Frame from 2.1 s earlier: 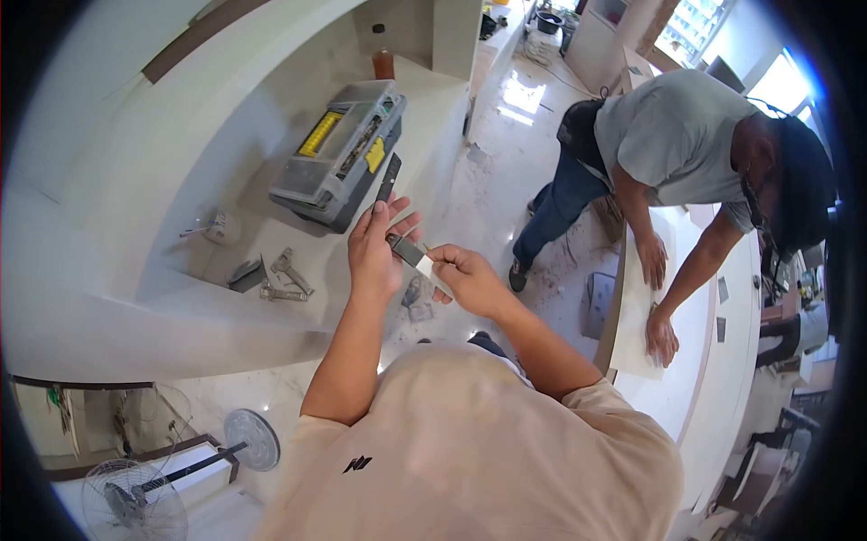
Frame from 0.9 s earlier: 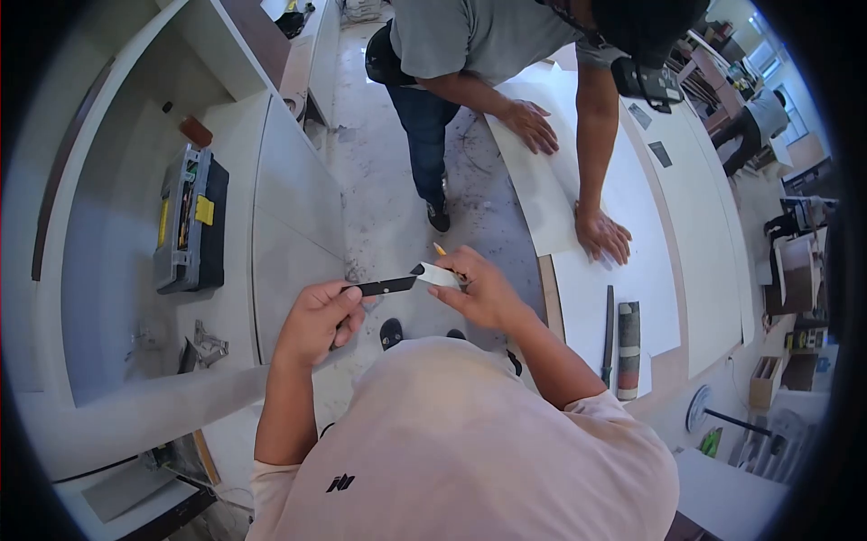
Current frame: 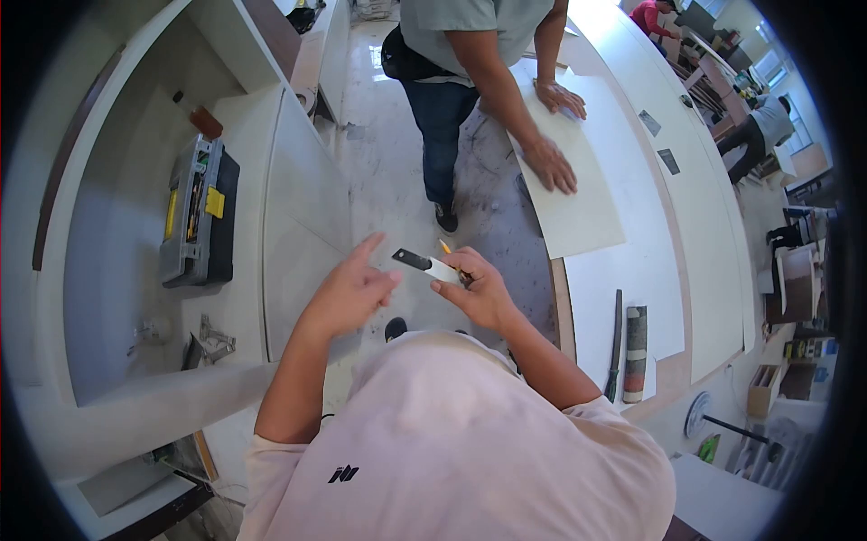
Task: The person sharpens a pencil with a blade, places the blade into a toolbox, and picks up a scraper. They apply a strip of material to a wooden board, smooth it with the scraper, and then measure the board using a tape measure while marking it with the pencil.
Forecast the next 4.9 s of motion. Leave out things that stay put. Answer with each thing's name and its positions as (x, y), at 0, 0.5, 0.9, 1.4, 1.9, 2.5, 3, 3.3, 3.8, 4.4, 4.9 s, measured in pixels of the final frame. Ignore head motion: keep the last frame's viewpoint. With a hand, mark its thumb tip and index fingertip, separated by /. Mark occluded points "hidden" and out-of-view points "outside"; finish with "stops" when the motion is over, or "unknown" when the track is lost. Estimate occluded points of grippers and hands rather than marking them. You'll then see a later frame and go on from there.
yellow pencil: (448, 250) (431, 255) (430, 259) (434, 255) (439, 257) (443, 255) (448, 254) (448, 256) (453, 260) (457, 271) (456, 274)
white blade case: (446, 272) (427, 276) (423, 282) (427, 276) (432, 276) (435, 274) (437, 275) (437, 275) (441, 281) (451, 294) (449, 296)
black blade case cap: (410, 258) (375, 258) (384, 264) (389, 263) (397, 262) (400, 261) (406, 269) (407, 269) (411, 273) (418, 285) (418, 288)
left hand: (393, 275)/(388, 251) (363, 245)/(354, 218) (369, 255)/(361, 230) (374, 252)/(367, 231) (382, 249)/(372, 233) (384, 238)/(379, 228) (401, 257)/(397, 257) (405, 260)/(400, 261) (408, 259)/(402, 263) (419, 272)/(412, 274) (421, 274)/(414, 278)
right hand: (438, 286)/(440, 266) (422, 291)/(421, 272) (421, 298)/(419, 274) (426, 293)/(425, 268) (430, 292)/(429, 267) (431, 290)/(432, 266) (440, 292)/(440, 266) (440, 292)/(442, 267) (443, 297)/(447, 272) (451, 308)/(451, 284) (451, 310)/(451, 286)

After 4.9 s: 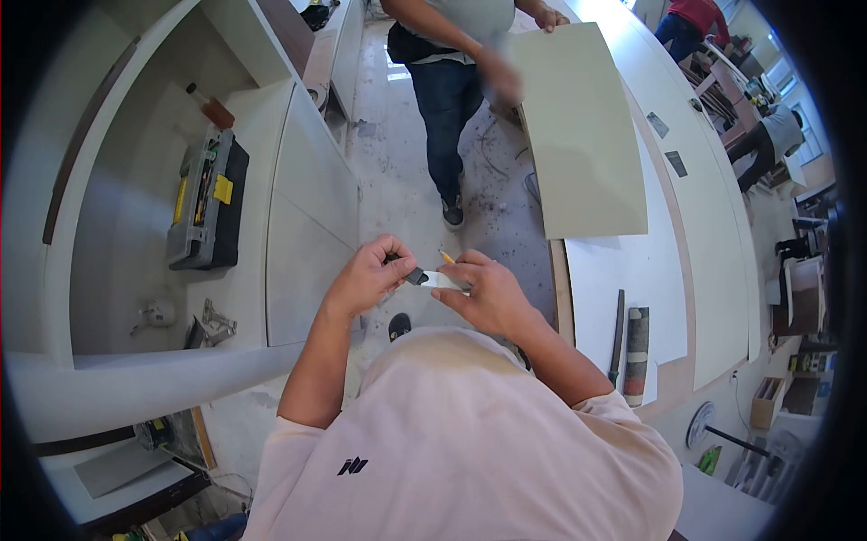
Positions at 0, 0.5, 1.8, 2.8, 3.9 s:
black blade case cap: (412, 273) (410, 275) (403, 261) (413, 269) (404, 294)
left hand: (415, 259)/(409, 264) (410, 262)/(406, 266) (414, 268)/(411, 251) (419, 280)/(416, 259) (416, 300)/(408, 287)
right hand: (443, 296)/(444, 272) (440, 297)/(443, 274) (438, 278)/(447, 257) (449, 286)/(452, 262) (440, 299)/(440, 285)

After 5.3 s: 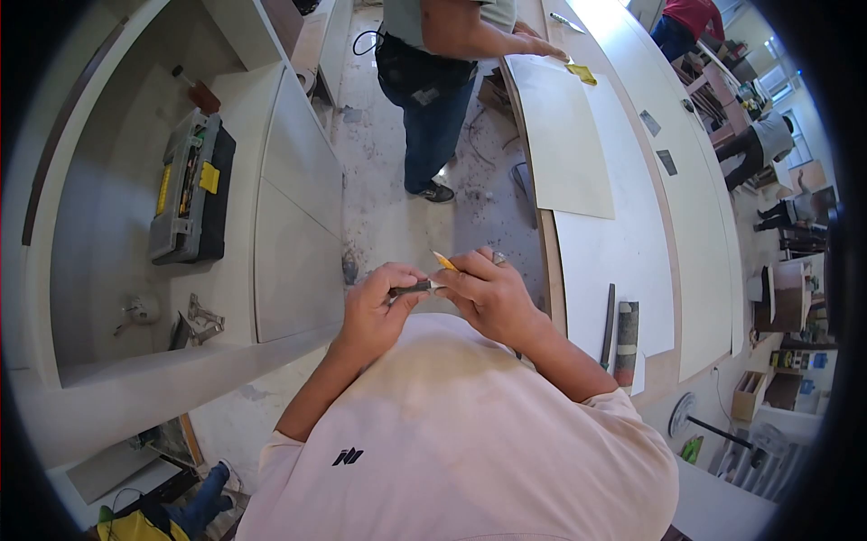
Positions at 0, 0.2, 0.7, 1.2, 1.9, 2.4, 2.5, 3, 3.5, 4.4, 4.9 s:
yellow pencil: (448, 265) (449, 250) (336, 212) (252, 187) (211, 136) (192, 109) (196, 106) (195, 113) hidden hidden hidden
white blade case: (439, 285) (444, 280) (363, 249) (251, 207) (163, 230) hidden hidden hidden hidden hidden hidden
black blade case cap: (412, 287) (413, 280) (336, 254) (227, 212) (148, 236) hidden hidden hidden hidden hidden hidden
grey toolbox lid with yellow handle: (179, 187) (179, 187) (179, 187) (179, 187) (129, 220) (177, 189) (178, 190) (176, 189) (181, 189) (177, 184) (191, 185)
left hand: (416, 294)/(410, 281) (418, 287)/(414, 274) (337, 254)/(334, 248) (170, 243)/(177, 241) (120, 242)/(132, 252) (195, 228)/(175, 223) (193, 232)/(173, 225) (188, 228)/(165, 219) (180, 224)/(158, 229) (165, 232)/(169, 257) (186, 237)/(187, 241)
right hand: (450, 295)/(440, 280) (449, 289)/(442, 264) (367, 264)/(359, 242) (254, 218)/(251, 204) (159, 226)/(159, 211) (189, 127)/(192, 118) (187, 130)/(193, 122) (193, 143)/(191, 123) (203, 116)/(220, 113) (296, 178)/(299, 172) (380, 256)/(362, 250)

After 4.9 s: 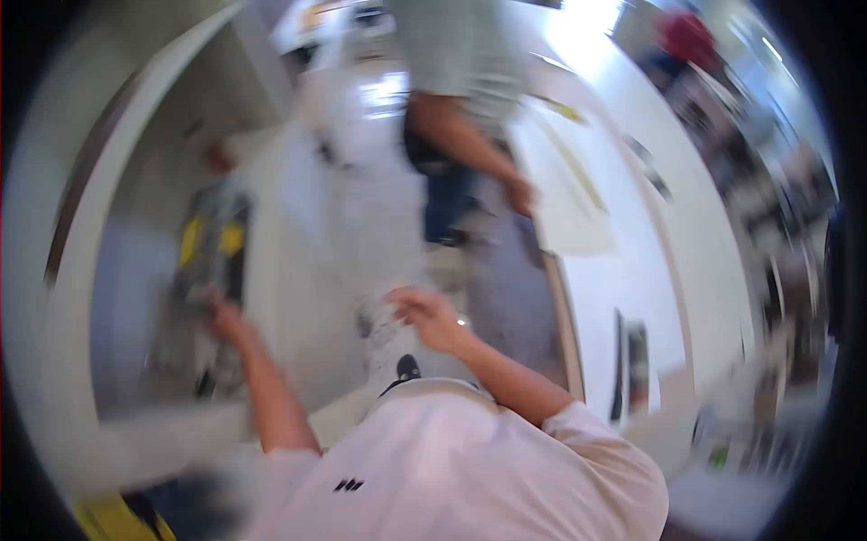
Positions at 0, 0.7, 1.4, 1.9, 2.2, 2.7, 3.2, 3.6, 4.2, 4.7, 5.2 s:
yellow pencil: hidden (602, 454) (668, 518) (718, 456) (737, 439) (748, 403) (750, 376) (750, 368) (733, 385) (679, 407) (632, 399)
left hand: (213, 290)/(211, 293) (577, 407)/(580, 401) (638, 394)/(629, 382) (671, 370)/(672, 362) (715, 394)/(712, 393) (704, 399)/(700, 398) (654, 395)/(643, 398) (630, 407)/(620, 403) (626, 447)/(622, 443) (543, 525)/(543, 525) (525, 471)/(521, 469)
right hand: (407, 308)/(390, 304) (599, 467)/(599, 453) (664, 521)/(667, 516) (723, 455)/(722, 453) (744, 434)/(742, 432) (747, 409)/(749, 393) (749, 382)/(749, 365) (749, 375)/(749, 358) (734, 384)/(730, 372) (680, 414)/(675, 399) (625, 407)/(622, 399)

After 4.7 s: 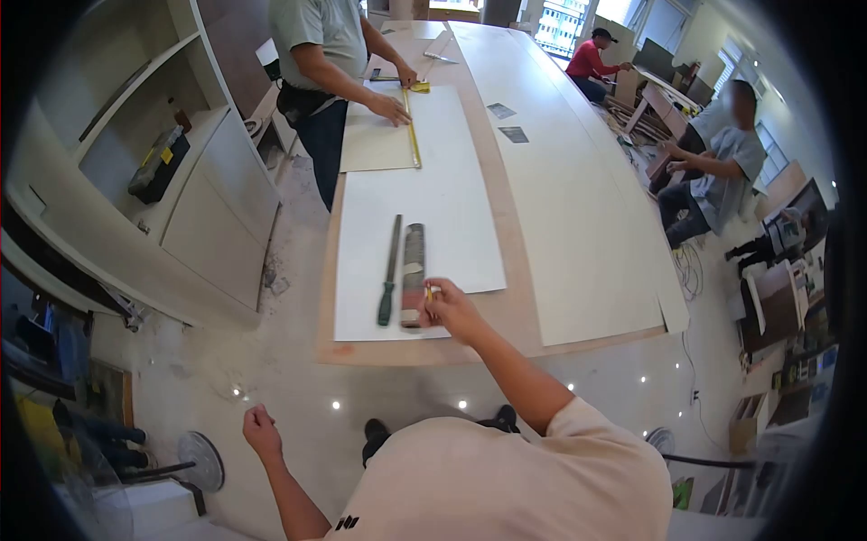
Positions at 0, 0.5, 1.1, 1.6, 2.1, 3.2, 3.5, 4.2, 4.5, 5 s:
yellow pencil: (429, 296) (364, 276) (274, 234) (282, 172) hidden hidden hidden hidden hidden (316, 332)
silver metal scraper: hidden hidden hidden hidden (241, 111) (246, 106) (262, 99) (255, 183) (266, 176) (275, 241)
left hand: (259, 406)/(265, 412) (240, 310)/(243, 313) (225, 278)/(224, 282) (252, 144)/(252, 146) (262, 113)/(260, 114) (257, 109)/(258, 110) (269, 110)/(266, 112) (254, 193)/(249, 197) (257, 193)/(261, 196) (277, 278)/(286, 276)
right hand: (427, 304)/(425, 284) (351, 280)/(354, 275) (268, 233)/(272, 237) (277, 172)/(278, 179) (301, 168)/(308, 174) (307, 165)/(312, 171) (297, 150)/(304, 156) (265, 172)/(268, 177) (267, 204)/(270, 218) (317, 332)/(325, 333)

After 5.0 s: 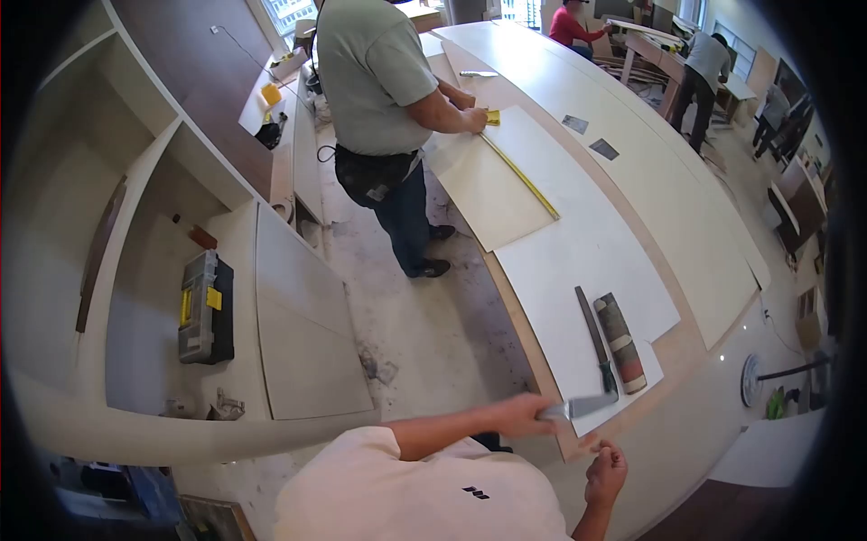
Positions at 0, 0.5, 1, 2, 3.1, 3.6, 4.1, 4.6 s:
silver metal scraper: (574, 407) (662, 472) (743, 466) (796, 319) (810, 266) (798, 213) (780, 185) (751, 139)
left hand: (555, 430)/(550, 420) (639, 483)/(627, 476) (704, 468)/(699, 461) (775, 336)/(772, 336) (767, 259)/(764, 246) (765, 258)/(758, 247) (771, 208)/(767, 208) (740, 167)/(735, 167)
right hand: (608, 450)/(605, 444) (688, 462)/(681, 453) (745, 462)/(741, 459) (790, 314)/(787, 318) (806, 268)/(805, 271) (786, 211)/(786, 214) (764, 180)/(765, 183) (735, 136)/(735, 138)

